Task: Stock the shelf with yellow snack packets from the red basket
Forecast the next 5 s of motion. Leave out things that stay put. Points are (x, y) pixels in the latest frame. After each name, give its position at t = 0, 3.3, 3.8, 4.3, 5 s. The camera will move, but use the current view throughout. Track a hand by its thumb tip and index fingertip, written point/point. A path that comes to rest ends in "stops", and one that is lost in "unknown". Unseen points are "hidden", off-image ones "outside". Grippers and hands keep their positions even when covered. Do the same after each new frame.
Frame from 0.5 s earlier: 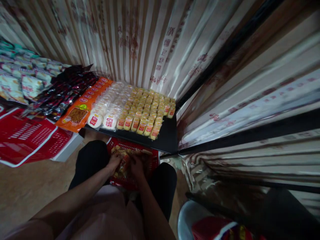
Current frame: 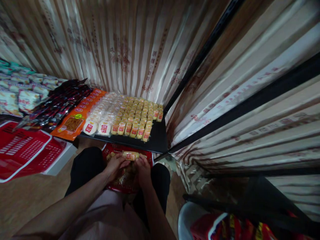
yellow snack packet: (130, 156) (156, 118) stops
left hand: (127, 157)/(127, 156) (142, 164)/(143, 158) (126, 165)/(130, 162) unknown

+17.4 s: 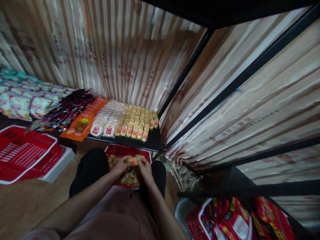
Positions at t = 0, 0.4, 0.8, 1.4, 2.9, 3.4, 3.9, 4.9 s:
yellow snack packet: (132, 161) (133, 158) (136, 153) (150, 145) (153, 125) (152, 126) stops
left hand: (131, 164)/(131, 157) (131, 158)/(130, 157) (134, 155)/(132, 155) (146, 151)/(150, 147) (157, 132)/(155, 129) unknown
right hand: (137, 158)/(136, 159) (138, 154)/(137, 154) (137, 152)/(137, 152) (152, 146)/(151, 145) (154, 129)/(153, 126) (155, 128)/(154, 126) (153, 138)/(152, 135) (127, 172)/(125, 173)

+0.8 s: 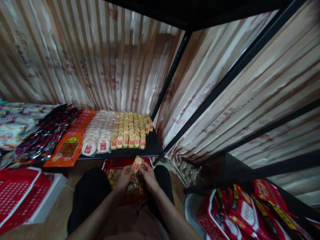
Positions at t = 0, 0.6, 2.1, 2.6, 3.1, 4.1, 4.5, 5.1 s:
yellow snack packet: (137, 164) (150, 152) (147, 130) (147, 130) stops
left hand: (135, 168)/(133, 168) (147, 161)/(150, 155) (154, 136)/(151, 133) unknown
right hand: (138, 165)/(138, 164) (152, 153)/(150, 152) (149, 133)/(148, 130) (150, 132)/(149, 130) (151, 143)/(149, 140) (131, 185)/(128, 187) unknown

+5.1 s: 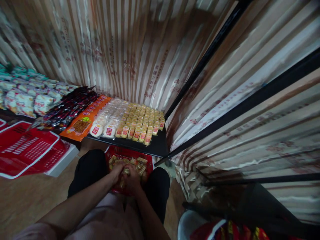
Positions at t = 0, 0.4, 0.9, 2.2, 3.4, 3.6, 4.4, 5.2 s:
yellow snack packet: (126, 171) (131, 160) (135, 156) (159, 134) (155, 133) stops
right hand: (126, 174)/(124, 168) (133, 166)/(132, 163) (140, 159)/(142, 157) (161, 135)/(162, 131) (146, 142)/(148, 136) (143, 141)/(145, 136) (129, 139)/(126, 133) (130, 116)/(133, 112)

